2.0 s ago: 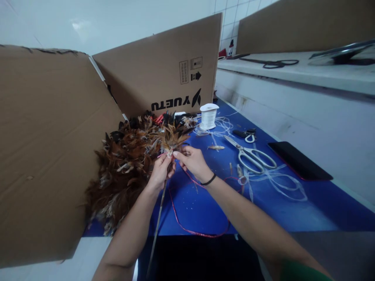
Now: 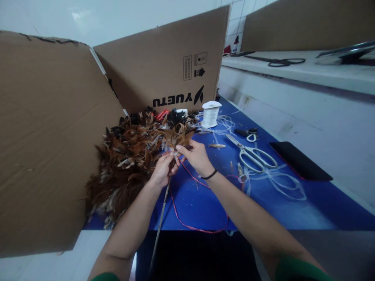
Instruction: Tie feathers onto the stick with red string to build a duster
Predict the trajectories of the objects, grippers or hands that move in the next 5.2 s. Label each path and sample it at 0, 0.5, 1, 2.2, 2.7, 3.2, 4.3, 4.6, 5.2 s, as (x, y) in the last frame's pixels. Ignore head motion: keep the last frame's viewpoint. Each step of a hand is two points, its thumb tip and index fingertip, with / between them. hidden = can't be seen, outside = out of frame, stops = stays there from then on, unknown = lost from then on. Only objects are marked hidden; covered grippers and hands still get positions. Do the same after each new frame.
red string: (202, 230) (203, 230) (207, 231) (210, 231) (208, 231) (207, 231) (205, 231) (207, 232) (217, 238)
brown feather: (184, 140) (186, 140) (191, 142) (190, 145) (189, 145) (186, 148) hidden hidden hidden
left hand: (176, 151)/(179, 163) (177, 152)/(178, 158) (171, 151)/(172, 160) (179, 155)/(176, 161) (179, 156)/(178, 162) (178, 153)/(179, 162) (177, 155)/(178, 164) (180, 157)/(180, 165) (169, 145)/(177, 153)
right hand: (177, 146)/(178, 147) (179, 143)/(181, 146) (184, 147)/(185, 147) (181, 148)/(183, 149) (178, 149)/(182, 149) (174, 155)/(179, 155) (174, 158)/(178, 157) (176, 152)/(179, 157) (180, 151)/(181, 154)

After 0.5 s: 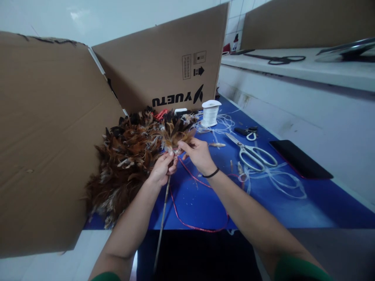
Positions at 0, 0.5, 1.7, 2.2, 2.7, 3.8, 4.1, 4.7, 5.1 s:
stick with feather head (duster): (172, 151) (171, 150) (176, 153) (176, 153) (173, 152) (175, 154) (179, 154) (179, 153) (181, 155)
red string: (202, 229) (207, 230) (209, 230) (208, 231) (207, 230) (205, 230) (206, 231) (217, 237) (217, 235)
brown feather: (185, 140) (190, 141) (190, 145) (188, 145) (185, 148) hidden hidden hidden hidden
left hand: (176, 152)/(178, 157) (171, 151)/(172, 159) (178, 154)/(175, 161) (178, 156)/(178, 162) (178, 152)/(179, 162) (177, 155)/(178, 163) (180, 157)/(180, 165) (169, 144)/(176, 152) (182, 151)/(186, 163)
right hand: (179, 142)/(180, 146) (184, 146)/(185, 146) (180, 148)/(182, 149) (178, 149)/(182, 149) (173, 155)/(179, 154) (174, 157)/(177, 156) (175, 152)/(178, 157) (179, 150)/(180, 154) (180, 152)/(181, 158)

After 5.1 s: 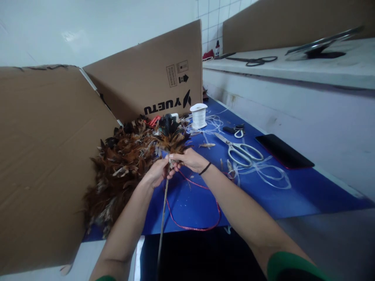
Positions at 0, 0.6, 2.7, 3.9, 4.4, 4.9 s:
stick with feather head (duster): (171, 159) (170, 161) (140, 151) (152, 154) (156, 155) (162, 158)
left hand: (171, 155)/(177, 166) (171, 157)/(177, 166) (140, 151)/(144, 155) (152, 152)/(158, 159) (158, 153)/(165, 160) (164, 155)/(168, 163)
right hand: (169, 157)/(171, 161) (167, 160)/(175, 162) (163, 188)/(158, 195) (162, 149)/(159, 150) (157, 146)/(154, 151) (158, 144)/(154, 149)

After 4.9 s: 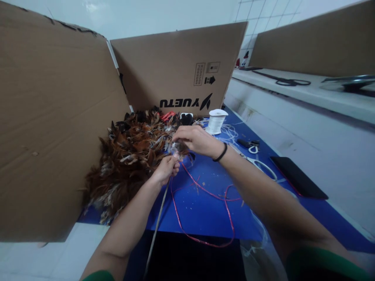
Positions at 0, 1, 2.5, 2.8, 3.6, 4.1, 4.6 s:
stick with feather head (duster): (176, 155) (181, 157) (152, 140) (142, 138) (153, 142) (178, 148) (182, 154)
brown feather: hidden hidden hidden (163, 165) (177, 158) (211, 141) (198, 144)
left hand: (180, 152)/(181, 161) (181, 154)/(181, 163) (153, 139)/(158, 146) (143, 136)/(148, 143) (155, 140)/(159, 148) (179, 149)/(179, 160) (184, 157)/(184, 163)
right hand: (180, 139)/(173, 143) (185, 152)/(180, 156) (181, 166)/(178, 167) (165, 174)/(162, 175) (179, 168)/(181, 167) (187, 142)/(190, 149) (177, 147)/(185, 152)

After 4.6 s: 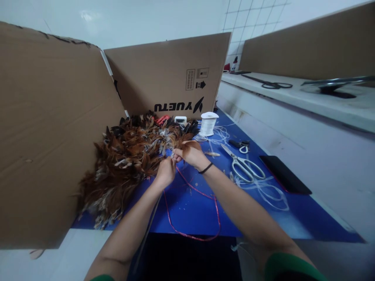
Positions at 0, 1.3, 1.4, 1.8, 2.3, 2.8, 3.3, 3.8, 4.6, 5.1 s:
brown feather: (189, 146) (176, 148) (177, 147) hidden hidden hidden hidden hidden hidden hidden
right hand: (170, 149)/(177, 154) (174, 154)/(174, 156) (175, 153)/(177, 153) (176, 167)/(176, 168) (180, 163)/(172, 158) (181, 158)/(177, 161) (180, 159)/(181, 165) (180, 159)/(182, 166) (178, 161)/(176, 160) (180, 161)/(173, 161)

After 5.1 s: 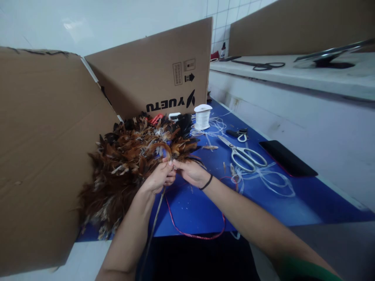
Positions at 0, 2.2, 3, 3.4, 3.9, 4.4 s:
stick with feather head (duster): (173, 161) (146, 153) (182, 164) (183, 165) (185, 167) (186, 168)
red string: (200, 237) (193, 232) (199, 232) stops
brown feather: hidden (178, 163) (189, 153) (191, 160) (197, 166) (199, 166)
left hand: (177, 161)/(172, 170) (150, 151)/(150, 159) (183, 167)/(182, 172) (185, 170)/(184, 173) (187, 172)/(185, 175) (188, 173)/(187, 177)
right hand: (174, 161)/(168, 161) (181, 164)/(187, 164) (189, 141)/(181, 146) (189, 150)/(183, 157) (188, 161)/(191, 163) (191, 160)/(192, 164)

